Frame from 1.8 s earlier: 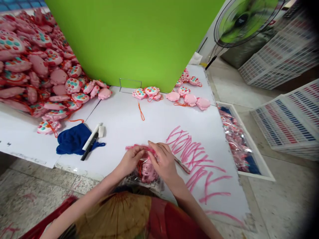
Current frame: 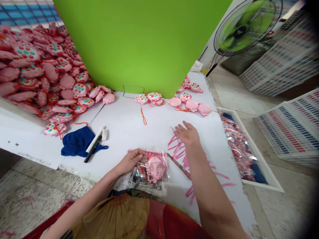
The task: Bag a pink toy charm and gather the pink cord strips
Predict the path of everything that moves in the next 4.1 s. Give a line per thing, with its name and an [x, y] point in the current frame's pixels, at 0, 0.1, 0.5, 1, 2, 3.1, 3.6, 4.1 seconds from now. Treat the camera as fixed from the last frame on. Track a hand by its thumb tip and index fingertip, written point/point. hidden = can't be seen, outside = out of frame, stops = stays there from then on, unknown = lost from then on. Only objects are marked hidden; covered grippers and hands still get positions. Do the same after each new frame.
pink toy charm in clear bag: [154, 169] [153, 168] [153, 166] [155, 166] [152, 163] [153, 158] hidden hidden
stack of clear printed bags: [147, 184] [147, 184] [147, 184] [147, 184] [147, 184] [147, 184] [151, 169] [154, 166]
left hand: [145, 156]/[146, 156] [145, 156]/[146, 156] [144, 155]/[145, 157] [146, 155]/[146, 157] [143, 149]/[145, 146] [142, 148]/[138, 142] [150, 168]/[153, 166] [149, 162]/[150, 160]
right hand: [185, 123]/[186, 121] [189, 123]/[190, 119] [218, 141]/[220, 143] unknown

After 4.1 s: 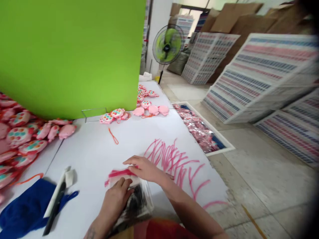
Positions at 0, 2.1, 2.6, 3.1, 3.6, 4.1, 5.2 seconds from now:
stack of clear printed bags: [132, 195] [104, 190] [104, 181] stops
bunch of pink strips: [174, 163] [174, 163] [174, 163] [174, 163] [174, 163] [171, 164] [157, 147]
black marker: [55, 208] [55, 208] [53, 205] [80, 195] [92, 210] stops
white pen: [56, 193] [56, 193] [58, 190] [65, 192] [91, 199] stops
red patterned pen: [168, 175] [168, 175] [168, 175] [168, 175] [166, 172] [140, 177] [114, 176]
left hand: [131, 188]/[132, 184] [82, 195]/[84, 180] [56, 206]/[55, 195] [81, 192]/[77, 178] [160, 180]/[165, 173] [150, 178]/[148, 178] [154, 156]/[151, 147]

